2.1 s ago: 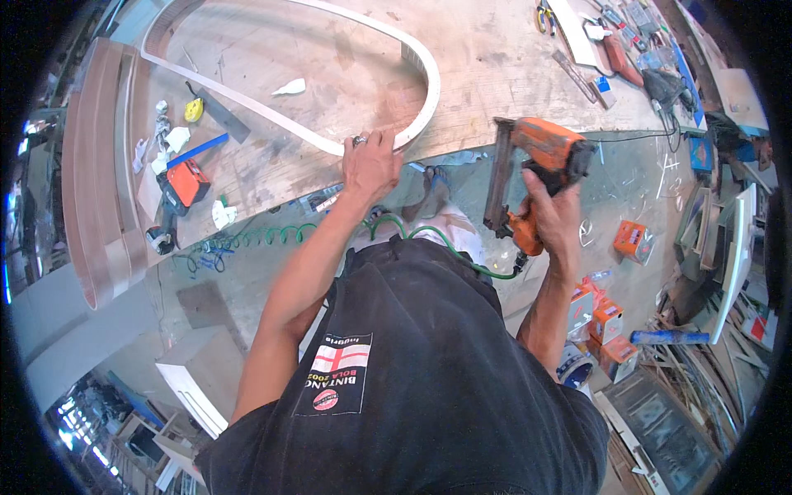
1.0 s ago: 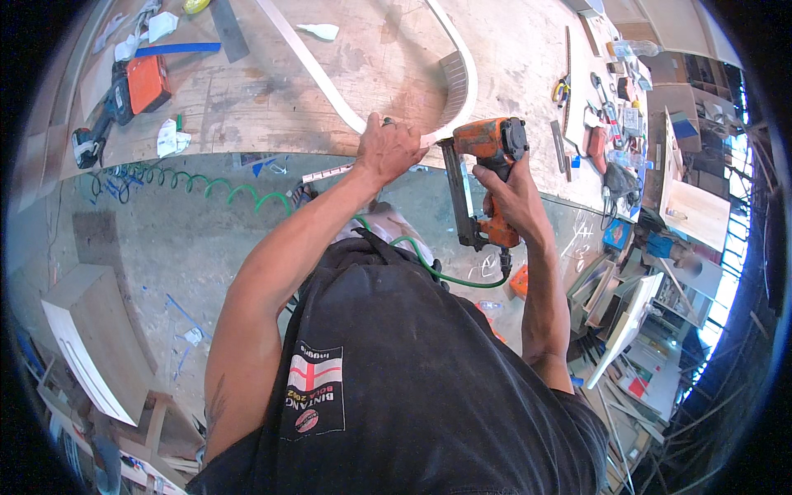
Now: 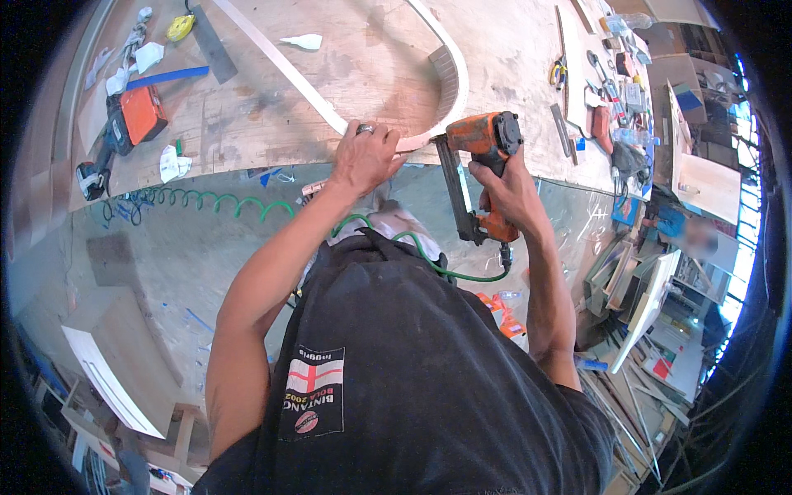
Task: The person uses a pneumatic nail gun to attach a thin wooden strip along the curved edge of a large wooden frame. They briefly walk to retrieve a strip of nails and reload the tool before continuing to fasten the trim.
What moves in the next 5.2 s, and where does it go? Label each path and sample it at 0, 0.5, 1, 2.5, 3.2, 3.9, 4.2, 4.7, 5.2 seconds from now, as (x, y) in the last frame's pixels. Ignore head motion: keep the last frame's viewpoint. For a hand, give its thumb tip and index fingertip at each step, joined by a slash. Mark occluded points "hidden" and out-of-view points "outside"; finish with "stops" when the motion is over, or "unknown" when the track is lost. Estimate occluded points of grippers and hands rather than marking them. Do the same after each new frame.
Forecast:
orange pneumatic nail gun: (479, 158) (477, 162) (475, 165) (469, 167) (477, 165) (477, 172) (507, 217) (530, 220) (530, 217)
oval curved wooden frame: (275, 59) (274, 59) (271, 57) (270, 50) (268, 50) (265, 48) (265, 49) (268, 38) (277, 17)
left hand: (404, 156)/(394, 139) (400, 160)/(392, 144) (399, 162)/(391, 145) (400, 156)/(391, 144) (401, 158)/(391, 145) (402, 160)/(391, 146) (402, 158)/(393, 143) (421, 139)/(413, 126) (368, 155)/(369, 128)
right hand: (476, 165)/(500, 141) (473, 170)/(496, 145) (472, 174)/(496, 151) (462, 176)/(489, 152) (471, 172)/(497, 153) (471, 180)/(495, 158) (501, 215)/(520, 206) (525, 222)/(541, 212) (529, 217)/(538, 208)

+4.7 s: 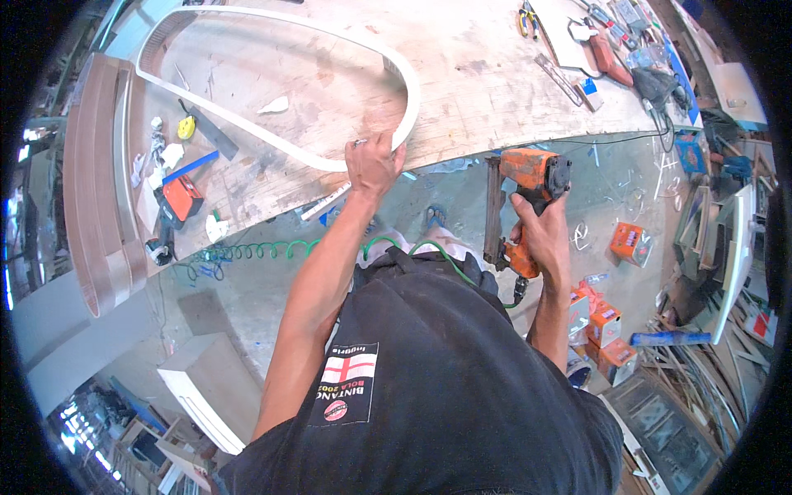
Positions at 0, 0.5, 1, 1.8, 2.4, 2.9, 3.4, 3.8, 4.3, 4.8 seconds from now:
orange pneumatic nail gun: (527, 193) (536, 189) (509, 207) (426, 179) (424, 173) (422, 177) (414, 177) (417, 177) (416, 176) (407, 181)
oval curved wooden frame: (238, 123) (229, 109) (220, 111) (233, 115) (237, 114) (237, 114) (236, 115) (235, 115) (224, 111) (224, 111)
left hand: (403, 148)/(392, 139) (360, 180)/(350, 157) (349, 184)/(351, 164) (385, 172)/(366, 167) (393, 169)/(369, 175) (383, 175)/(372, 165) (381, 176)/(372, 169) (380, 178)/(370, 171) (355, 182)/(346, 172) (359, 182)/(352, 171)
right hand: (517, 197)/(543, 180) (531, 189)/(546, 176) (499, 207)/(522, 200) (410, 186)/(453, 162) (410, 181)/(450, 152) (409, 187)/(447, 157) (401, 186)/(441, 157) (403, 190)/(443, 160) (403, 190)/(446, 158) (392, 193)/(432, 166)

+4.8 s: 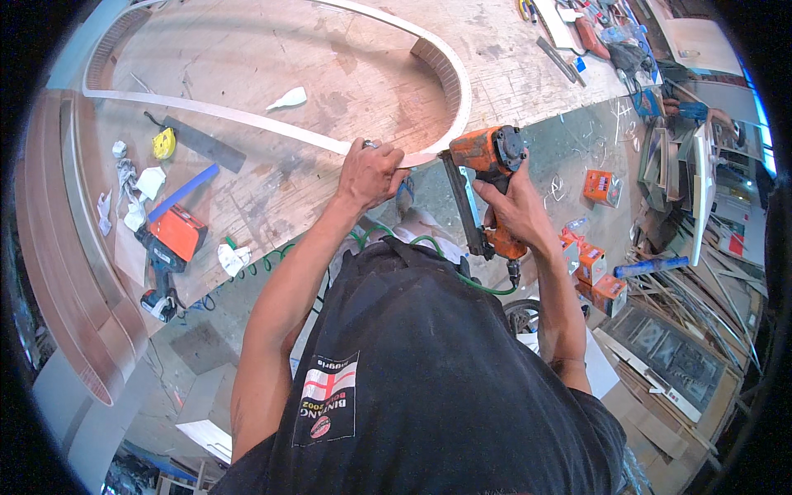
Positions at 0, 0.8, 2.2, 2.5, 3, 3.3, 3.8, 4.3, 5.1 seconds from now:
orange pneumatic nail gun: (485, 171) (480, 171) (528, 231) (538, 243) (563, 259) (572, 258) (565, 257) (503, 269) (486, 221)
oval curved wooden frame: (223, 113) (230, 114) (230, 114) (241, 116) (245, 117) (235, 112) (206, 107) (213, 106) (229, 115)
left hand: (406, 174)/(396, 164) (407, 175)/(398, 166) (407, 174)/(414, 149) (428, 147)/(420, 136) (422, 128)/(405, 122) (392, 145)/(388, 125) (349, 167)/(342, 138) (367, 174)/(374, 150) (416, 167)/(431, 158)
right hand: (479, 184)/(500, 154) (476, 182)/(504, 150) (519, 232)/(538, 223) (531, 245)/(551, 232) (559, 262)/(573, 249) (568, 263)/(580, 249) (561, 261)/(569, 251) (496, 271)/(517, 263) (470, 233)/(515, 214)

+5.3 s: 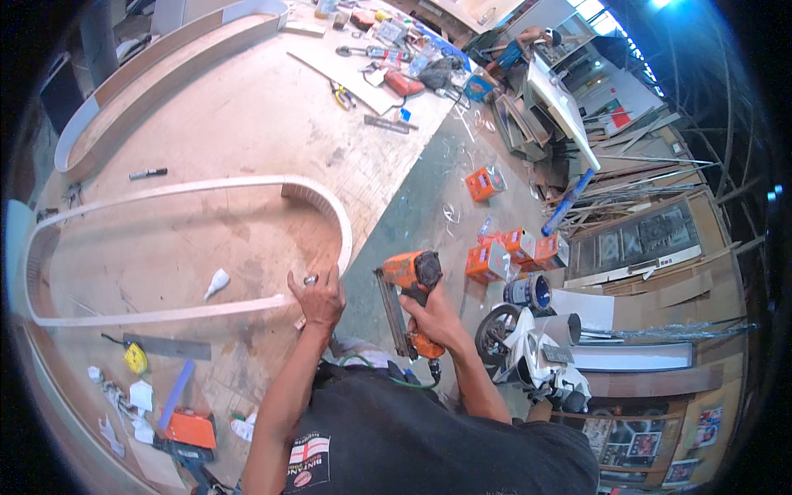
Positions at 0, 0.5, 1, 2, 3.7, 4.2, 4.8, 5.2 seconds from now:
orange pneumatic nail gun: (408, 287) (416, 284) (416, 287) (391, 278) (375, 274) (374, 272) (372, 273) (369, 276)
oval curved wooden frame: (173, 314) (184, 312) stops
left hand: (337, 282)/(334, 266) (344, 274)/(332, 268) (325, 292)/(320, 272) (325, 291)/(320, 277) (336, 288)/(328, 284) stops
right hand: (403, 302)/(421, 270) (411, 297)/(429, 267) (410, 297)/(429, 276) (388, 289)/(402, 261) (374, 284)/(384, 255) (373, 284)/(385, 253) (372, 285)/(384, 254) (369, 290)/(379, 257)

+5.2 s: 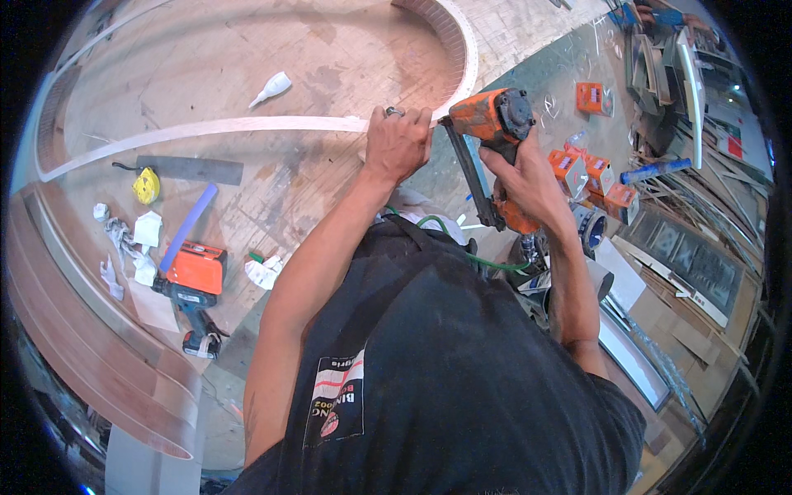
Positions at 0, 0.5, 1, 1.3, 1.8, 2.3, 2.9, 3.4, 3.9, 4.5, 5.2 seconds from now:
orange pneumatic nail gun: (489, 137) (527, 178) (518, 211) (521, 215) (554, 223) (481, 195) (486, 220) (521, 226) (536, 199) (506, 213) (505, 215)
oval curved wooden frame: (219, 126) (207, 127) (214, 129) (201, 127) stops
left hand: (431, 131)/(426, 118) (428, 130)/(416, 124) (436, 117)/(409, 112) (416, 122)/(402, 107) (487, 195)/(476, 170) (427, 197)/(446, 202) (460, 237)/(461, 233) (501, 246)/(496, 238) (443, 257)/(426, 251) (235, 262)/(241, 266) (199, 230)/(191, 237)
right hand: (485, 154)/(507, 120) (518, 183)/(539, 167) (512, 214)/(533, 204) (514, 217)/(532, 208) (552, 233)/(555, 207) (487, 253)/(509, 221) (479, 276)/(477, 264) (539, 226)/(507, 203) (567, 199)/(553, 177) (544, 215)/(532, 191) (541, 218)/(529, 193)

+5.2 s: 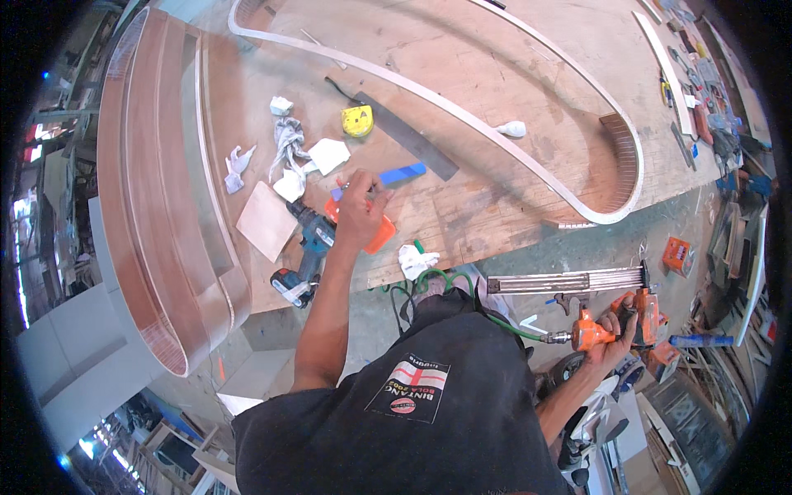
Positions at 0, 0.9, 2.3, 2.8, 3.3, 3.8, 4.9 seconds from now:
orange pneumatic nail gun: (613, 309) (610, 313) (480, 164) hidden hidden hidden hidden
left hand: (391, 188)/(379, 190) (410, 206)/(409, 203) (418, 418)/(421, 420) (356, 382)/(361, 380) (296, 410)/(305, 409) (255, 393)/(260, 394) (149, 283)/(151, 284)
right hand: (636, 319)/(634, 299) (622, 318)/(620, 304) (484, 143)/(479, 134) (355, 179)/(363, 153) (187, 407)/(185, 408) (177, 338)/(173, 334) (142, 186)/(145, 182)

